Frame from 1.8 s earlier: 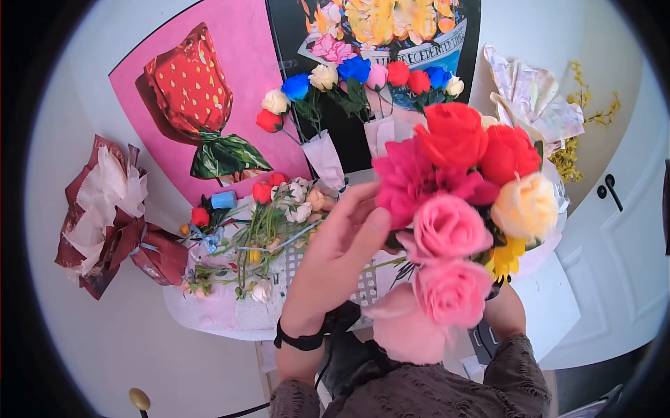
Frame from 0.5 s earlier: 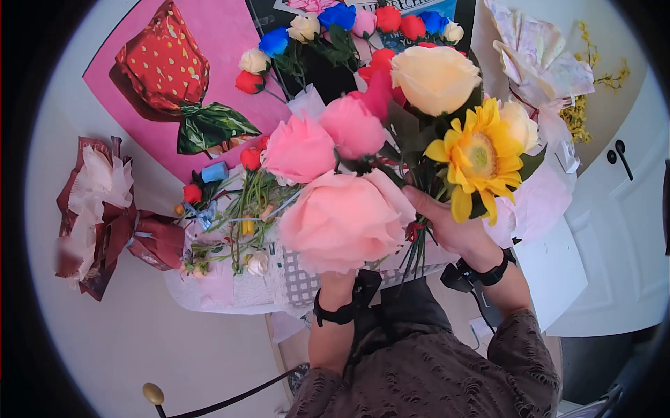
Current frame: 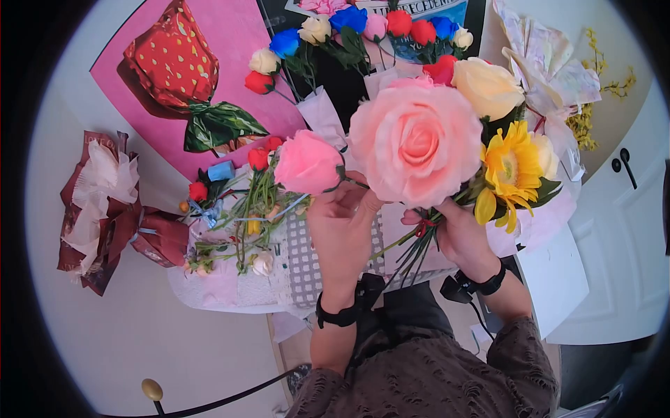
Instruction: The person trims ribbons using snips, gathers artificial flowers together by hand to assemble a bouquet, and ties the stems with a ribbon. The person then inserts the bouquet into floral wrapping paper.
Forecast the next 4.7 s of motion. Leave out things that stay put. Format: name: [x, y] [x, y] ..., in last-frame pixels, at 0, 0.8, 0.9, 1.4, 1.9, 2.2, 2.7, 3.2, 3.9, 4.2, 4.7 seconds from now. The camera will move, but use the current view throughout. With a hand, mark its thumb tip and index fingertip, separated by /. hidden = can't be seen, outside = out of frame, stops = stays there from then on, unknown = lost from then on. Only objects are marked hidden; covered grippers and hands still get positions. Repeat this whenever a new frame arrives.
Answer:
mixed artificial flower bouquet: [461, 146] [451, 155] [453, 152] [461, 154] [463, 161] [463, 145] [430, 168] [455, 144] [437, 146] [432, 143] [431, 158]
large pale pink rose: [416, 143] [401, 228] [392, 223] [404, 226] [379, 240] [343, 248] [260, 207] [244, 157] [275, 172] [262, 185] [262, 185]
left hand: [381, 190]/[367, 179] [392, 198]/[367, 173] [404, 224]/[381, 192] [423, 240]/[395, 203] [416, 223]/[399, 209] [396, 213]/[386, 206] [298, 188]/[286, 173] [280, 172]/[275, 166] [292, 201]/[280, 197] [314, 197]/[292, 185] [394, 207]/[363, 159]
right hand: [431, 191]/[424, 175] [432, 221]/[412, 193] [426, 217]/[413, 188] [426, 192]/[417, 170] [447, 194]/[437, 176] [426, 182]/[424, 177] [413, 222]/[415, 213] [428, 189]/[423, 194] [415, 194]/[410, 195] [404, 196]/[401, 196] [397, 217]/[396, 216]

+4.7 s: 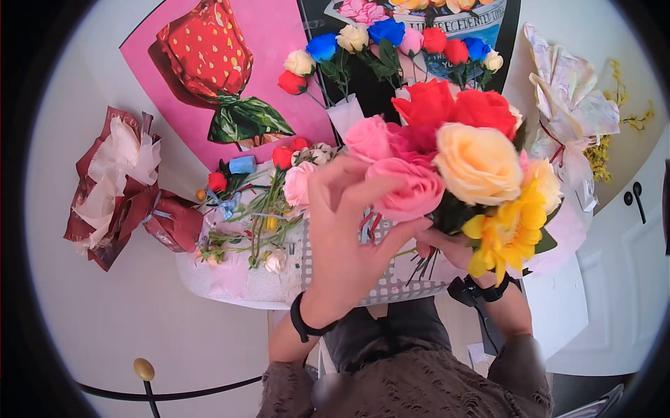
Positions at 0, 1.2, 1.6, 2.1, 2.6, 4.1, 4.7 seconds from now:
mixed artificial flower bouquet: [455, 178] [481, 173] [490, 167] [490, 157] [469, 170] [513, 216] [527, 205]
left hand: [419, 222]/[399, 174] [476, 362]/[542, 268] [469, 248]/[512, 146] [481, 243]/[518, 231] [516, 268]/[542, 275] [467, 104]/[492, 98] [519, 258]/[492, 146]
right hand: [417, 231]/[416, 230] [536, 284]/[515, 277] [524, 201]/[486, 189] [503, 218]/[492, 190] [461, 179]/[462, 155] [500, 213]/[488, 176] [486, 207]/[471, 168]

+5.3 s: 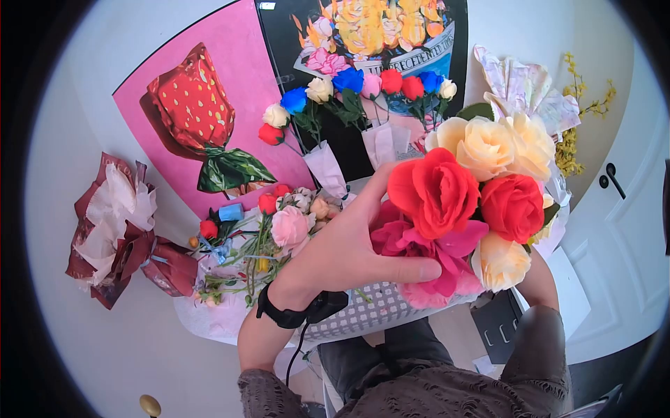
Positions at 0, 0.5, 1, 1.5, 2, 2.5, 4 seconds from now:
mixed artificial flower bouquet: [471, 207] [475, 215] [468, 223] [458, 248] [439, 273] [430, 272] [510, 155]
left hand: [437, 271]/[424, 165] [428, 248]/[427, 181] [420, 198]/[419, 135] [505, 211]/[494, 162] [464, 277]/[463, 214] [442, 271]/[449, 228] [402, 224]/[400, 219]
right hand: [462, 238]/[443, 207] [440, 237]/[419, 206] [463, 245]/[443, 216] [461, 243]/[440, 212] [459, 237]/[437, 208] [443, 238]/[417, 209] [504, 193]/[499, 187]

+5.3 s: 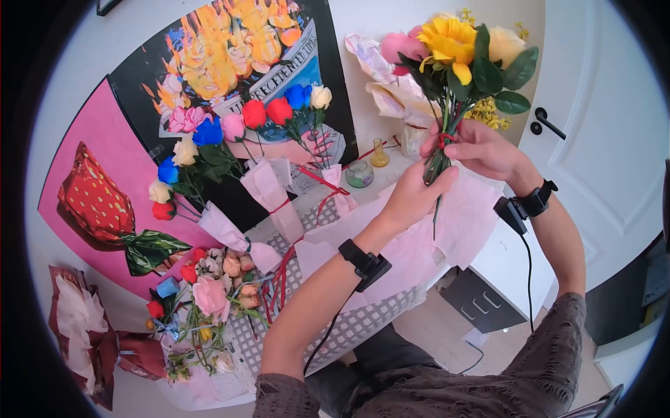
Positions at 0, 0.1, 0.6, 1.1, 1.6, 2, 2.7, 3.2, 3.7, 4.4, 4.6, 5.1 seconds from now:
mixed artificial flower bouquet: [461, 75] [473, 82] [507, 55] [501, 28] [471, 40] [459, 50] [434, 36] [433, 70] [423, 79] [419, 72] [416, 72] [440, 71]
pastel floral wrapping paper: [396, 89] [396, 89] [425, 71] [419, 85] [420, 90] [415, 90] [406, 88] [397, 91] [389, 92] [386, 89] [376, 80] [376, 66]
left hand: [454, 171]/[450, 174] [459, 172]/[458, 179] [431, 109]/[426, 83] [424, 143]/[428, 132] [426, 150]/[430, 137] [425, 149]/[427, 136] [421, 146]/[424, 134] [415, 149]/[420, 136] [413, 149]/[418, 136] [415, 133]/[415, 112] [405, 119]/[388, 93] [428, 87]/[423, 53]
right hand: [448, 143]/[436, 135] [456, 150]/[443, 141] [479, 97]/[477, 94] [461, 54]/[466, 55] [449, 72]/[458, 69] [445, 88]/[454, 89] [425, 77]/[431, 73] [424, 110]/[430, 101] [422, 107]/[422, 94] [417, 111]/[423, 101] [420, 109]/[425, 103] [427, 104]/[425, 90]

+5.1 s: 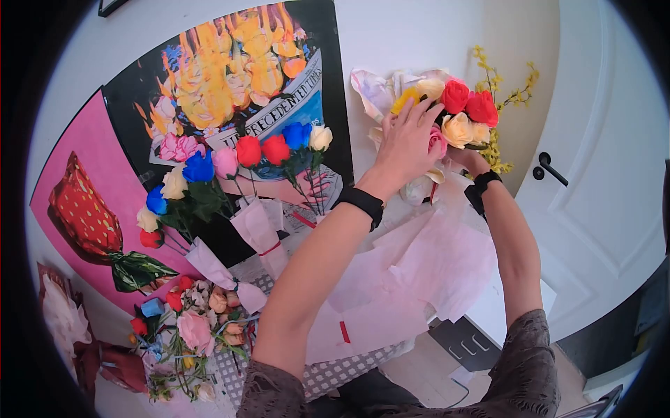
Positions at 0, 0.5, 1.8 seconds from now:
left hand: [436, 140]/[434, 101] [434, 133]/[443, 100] [310, 263]/[296, 263]
right hand: [431, 149]/[430, 133] [429, 144]/[429, 126] [444, 157]/[441, 139]

